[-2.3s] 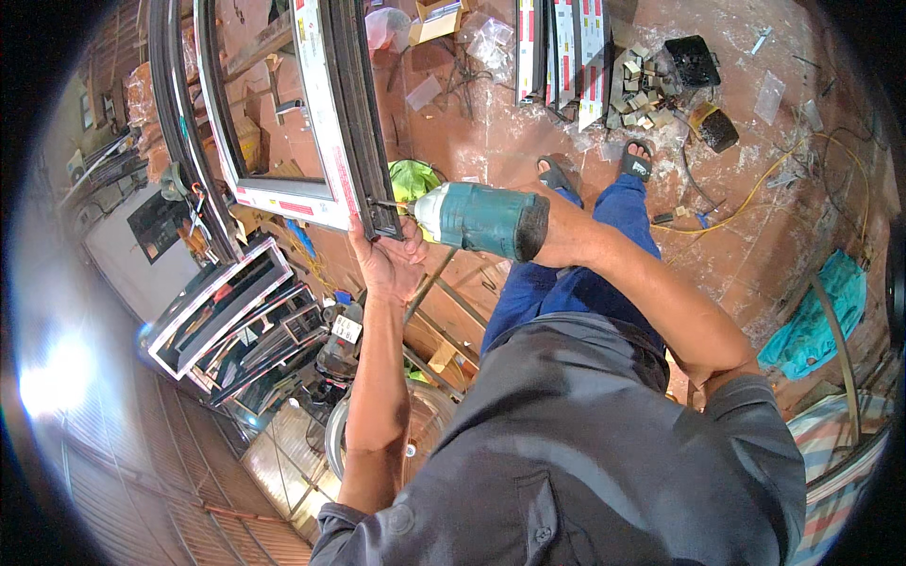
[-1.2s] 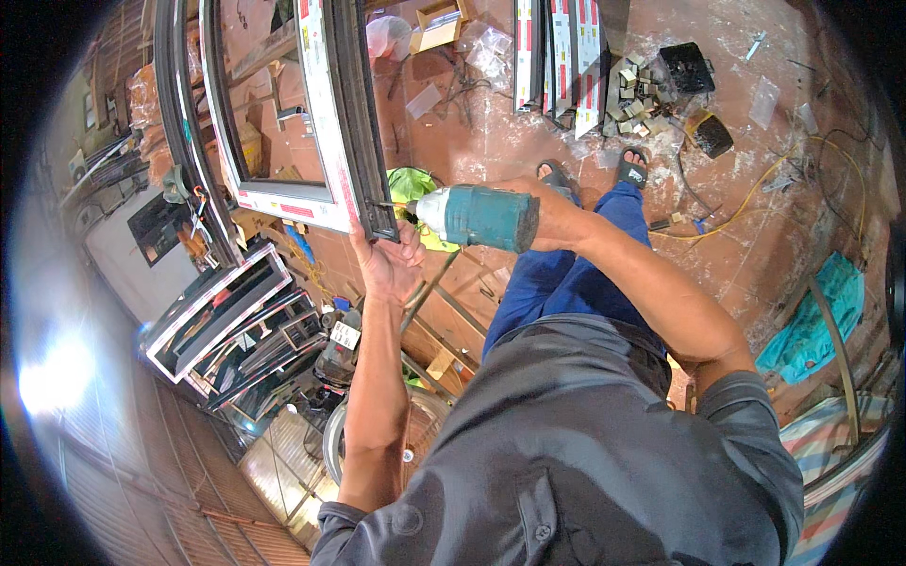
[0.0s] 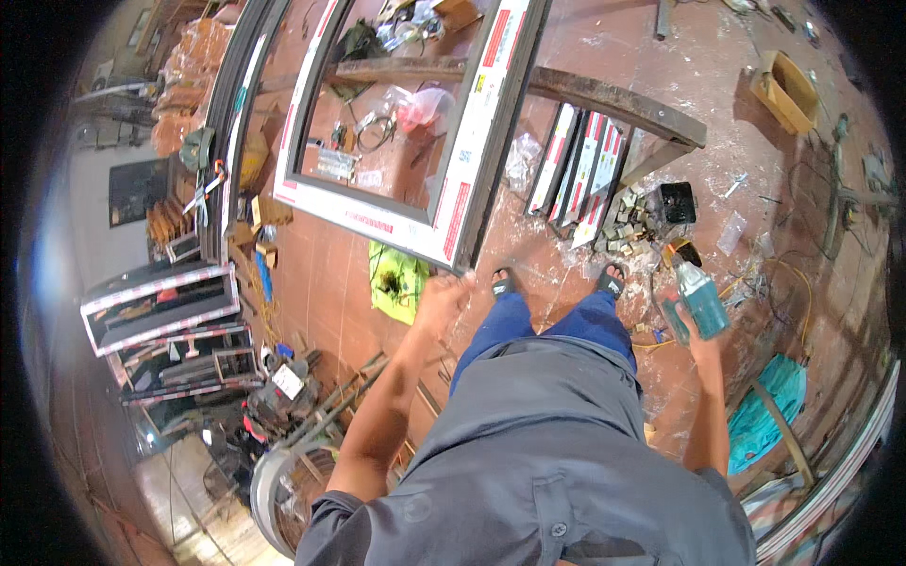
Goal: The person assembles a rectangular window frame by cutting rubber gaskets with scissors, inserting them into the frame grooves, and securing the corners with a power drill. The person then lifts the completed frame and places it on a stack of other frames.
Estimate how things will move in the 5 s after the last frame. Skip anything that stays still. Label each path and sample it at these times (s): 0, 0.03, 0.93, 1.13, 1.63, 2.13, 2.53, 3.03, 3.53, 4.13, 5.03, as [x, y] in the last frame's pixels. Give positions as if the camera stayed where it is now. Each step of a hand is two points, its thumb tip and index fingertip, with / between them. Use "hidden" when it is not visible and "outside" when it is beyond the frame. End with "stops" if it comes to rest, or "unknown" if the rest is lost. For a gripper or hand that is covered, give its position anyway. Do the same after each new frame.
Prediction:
teal cordless drill: [699, 303] [699, 306] [473, 361] [451, 332] [419, 297] [415, 297] [410, 292] [423, 295] [417, 287] [412, 285] [519, 430]
dark aluminium window frame with white tape: [474, 156] [474, 156] [488, 97] [492, 98] [506, 54] [508, 47] [511, 37] [508, 31] [505, 31] [511, 28] [542, 77]
left hand: [476, 280]/[475, 290] [474, 284]/[471, 289] [462, 250]/[467, 248] [469, 237]/[476, 230] [491, 174]/[462, 112] [485, 138]/[476, 127] [490, 122]/[493, 116] [492, 111]/[498, 98] [490, 113]/[498, 98] [495, 114]/[503, 103] [389, 205]/[378, 171]
right hand: [676, 307]/[685, 293] [675, 312]/[685, 298] [450, 343]/[468, 338] [429, 320]/[448, 316] [404, 295]/[428, 285] [401, 292]/[428, 285] [405, 288]/[431, 282] [396, 290]/[414, 275] [398, 277]/[409, 258] [411, 278]/[417, 258] [510, 413]/[527, 416]

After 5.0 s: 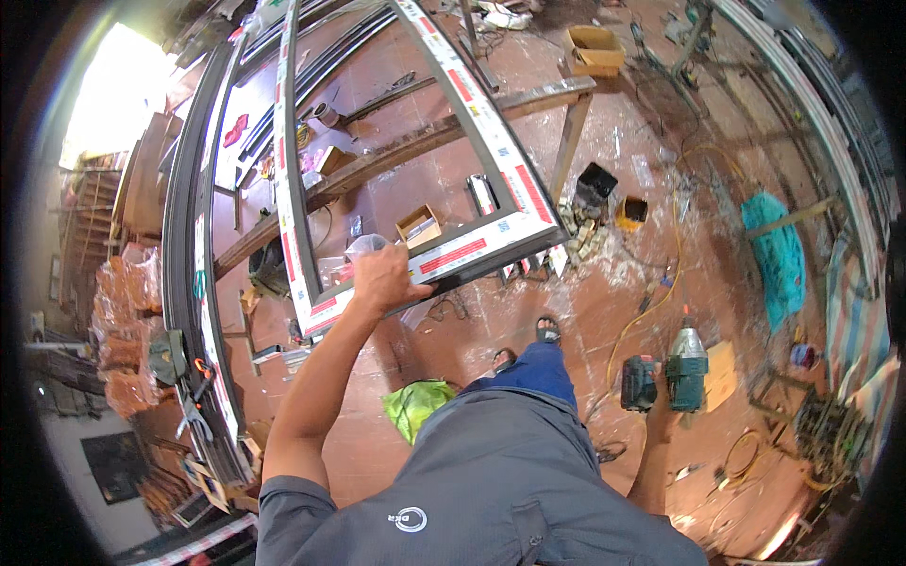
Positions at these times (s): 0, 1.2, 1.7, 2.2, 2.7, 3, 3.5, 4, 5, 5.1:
teal cordless drill: [677, 375] [350, 382] [294, 382] [327, 394] [339, 381] [347, 365] [314, 328] [311, 311] [312, 402] [321, 405]
dark aluminium window frame with white tape: [481, 120] [315, 199] [315, 199] [315, 199] [310, 210] [310, 205] [318, 206] [320, 208] [296, 192] [296, 192]
left hand: [430, 286]/[401, 263] [326, 392]/[297, 375] [328, 407]/[303, 390] [339, 398]/[340, 397] [350, 381]/[338, 374] [357, 376]/[345, 364] [317, 340]/[328, 338] [316, 331]/[321, 321] [332, 399]/[312, 382] [340, 401]/[320, 384]
right hand: [659, 371]/[670, 362] [336, 374]/[330, 391] [284, 368]/[283, 370] [356, 264]/[360, 253] [359, 306]/[331, 274] [368, 296]/[336, 273] [377, 296]/[346, 269] [376, 301]/[344, 273] [312, 279]/[314, 284] [303, 283]/[310, 290]

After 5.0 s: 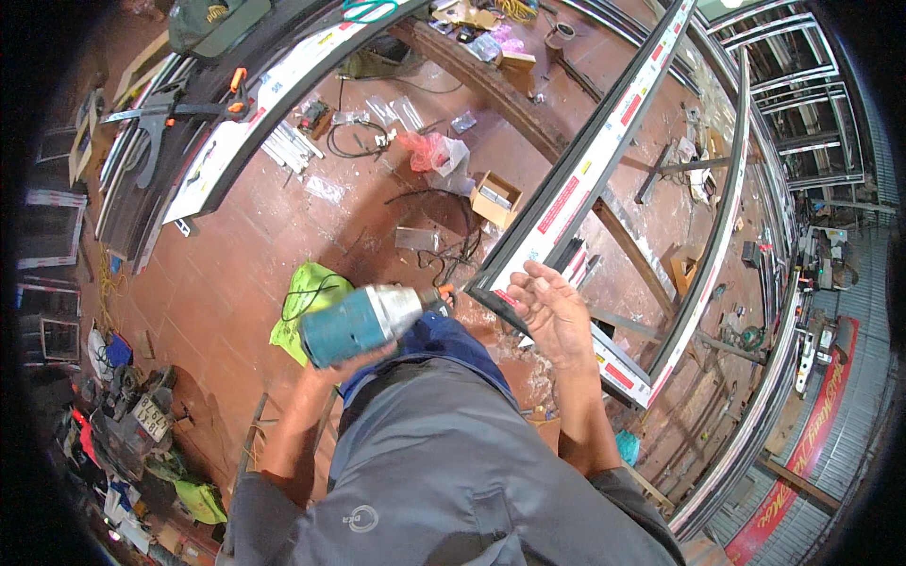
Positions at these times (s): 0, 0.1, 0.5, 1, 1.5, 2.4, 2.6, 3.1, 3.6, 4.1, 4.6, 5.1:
teal cordless drill: [358, 324] [374, 346] [388, 352] [377, 325] [395, 271] [478, 180] [490, 172] [429, 225] [430, 217] [429, 214] [354, 201] [398, 371]
dark aluminium window frame with white tape: [595, 156] [595, 156] [595, 156] [595, 156] [600, 180] [602, 198] [602, 198] [596, 202] [598, 203] [601, 196] [596, 170] [586, 157]
left hand: [393, 352]/[384, 308] [408, 371]/[396, 325] [423, 372]/[414, 335] [386, 323]/[386, 303] [400, 298]/[405, 270] [459, 212]/[454, 216] [465, 208]/[458, 208] [424, 257]/[436, 239] [431, 244]/[427, 246] [431, 244]/[425, 249] [367, 229]/[359, 223] [413, 381]/[395, 368]
right hand: [546, 279]/[530, 272] [542, 276]/[527, 276] [536, 272]/[519, 281] [509, 258]/[494, 266] [507, 318]/[544, 266] [505, 323]/[565, 276] [509, 327]/[563, 276] [504, 322]/[562, 274] [505, 321]/[565, 277] [504, 321]/[565, 274] [507, 310]/[528, 255] [479, 280]/[487, 276]

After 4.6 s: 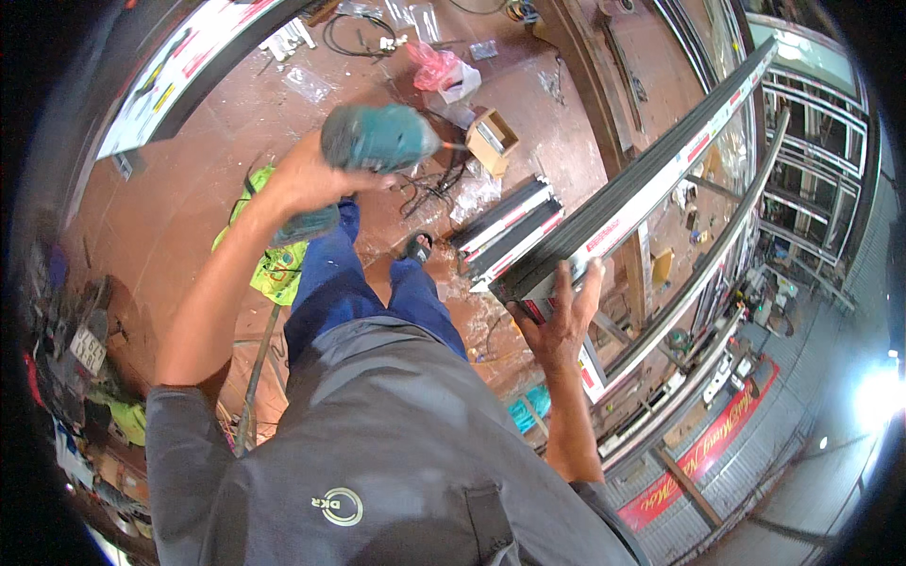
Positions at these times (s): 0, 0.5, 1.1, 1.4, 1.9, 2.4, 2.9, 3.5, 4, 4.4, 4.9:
teal cordless drill: [375, 141] [376, 338] [423, 370] [454, 355] [470, 346] [475, 347] [450, 330] [468, 327] [471, 320] [351, 364] [315, 345]
dark aluminium window frame with white tape: [644, 191] [652, 214] [648, 231] [652, 198] [659, 193] [658, 194] [656, 191] [654, 193] [658, 190] [637, 221] [638, 213]
left hand: [388, 186]/[372, 170] [391, 351]/[372, 334] [432, 373]/[415, 353] [460, 365]/[448, 346] [475, 358]/[463, 341] [479, 357]/[468, 344] [446, 329]/[444, 311] [476, 345]/[470, 332] [492, 341]/[485, 319] [366, 353]/[364, 340] [333, 335]/[335, 332]
right hand: [515, 306]/[562, 265] [504, 278]/[516, 279] [516, 286]/[513, 272] [523, 231]/[540, 217] [528, 223]/[540, 207] [528, 225]/[545, 213] [527, 218]/[543, 206] [531, 217]/[545, 204] [534, 213]/[545, 204] [527, 287]/[530, 260] [493, 266]/[508, 259]

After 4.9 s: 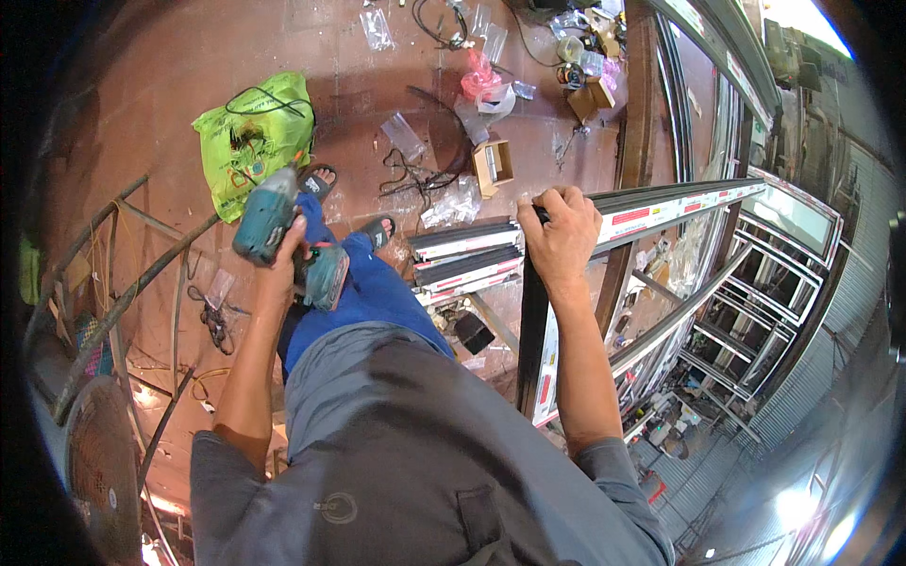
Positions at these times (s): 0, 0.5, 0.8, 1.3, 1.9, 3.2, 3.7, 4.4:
teal cordless drill: [272, 224] [294, 175] [309, 173] [330, 200] [328, 247] [355, 365] [362, 343] [372, 358]
dark aluminium window frame with white tape: [658, 211] [653, 190] [661, 197] [671, 213] [665, 224] [570, 305] [694, 218] [588, 220]
left hand: [300, 220]/[300, 222] [324, 189]/[312, 195] [332, 196]/[325, 192] [343, 227]/[341, 212] [319, 258]/[335, 232] [563, 164]/[534, 157] [607, 127]/[581, 107] [553, 110]/[540, 76]
right hand: [524, 206]/[540, 206] [528, 221]/[534, 209] [523, 218]/[531, 211] [520, 221]/[535, 220] [511, 234]/[527, 233] [365, 371]/[361, 372] [363, 346]/[354, 354] [360, 369]/[353, 367]

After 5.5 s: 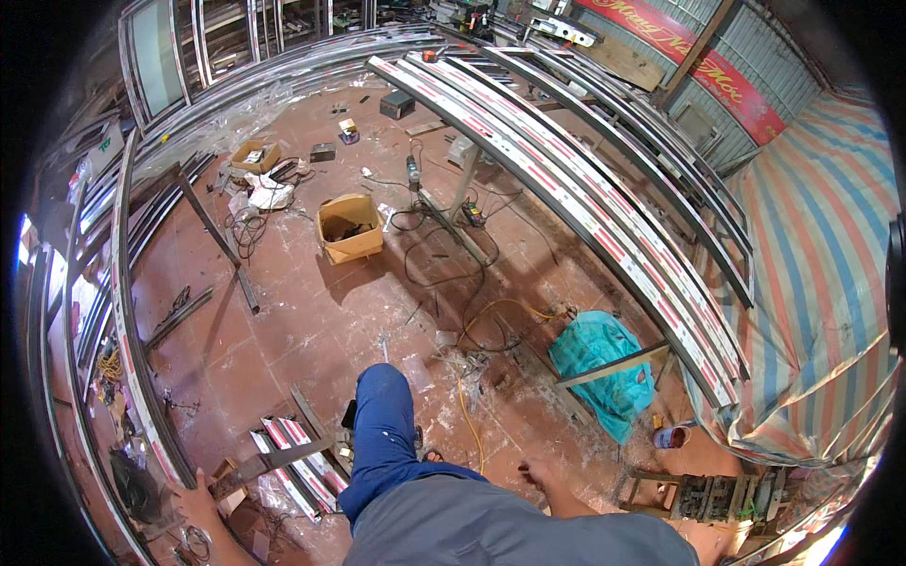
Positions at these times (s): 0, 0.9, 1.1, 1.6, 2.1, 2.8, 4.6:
dark aluminium window frame with white tape: [134, 354] [110, 254] [125, 335] [133, 308] [128, 290] [116, 224] hidden
left hand: [197, 473]/[164, 478] [155, 420]/[148, 428] [183, 503]/[185, 514] [161, 454]/[171, 481] [97, 381]/[87, 397] [77, 345]/[68, 362] unknown
right hand: [526, 451]/[524, 459] [357, 242]/[361, 248] [301, 244]/[303, 248] [215, 239]/[220, 243] [125, 261]/[136, 283] [126, 265]/[133, 277] unknown

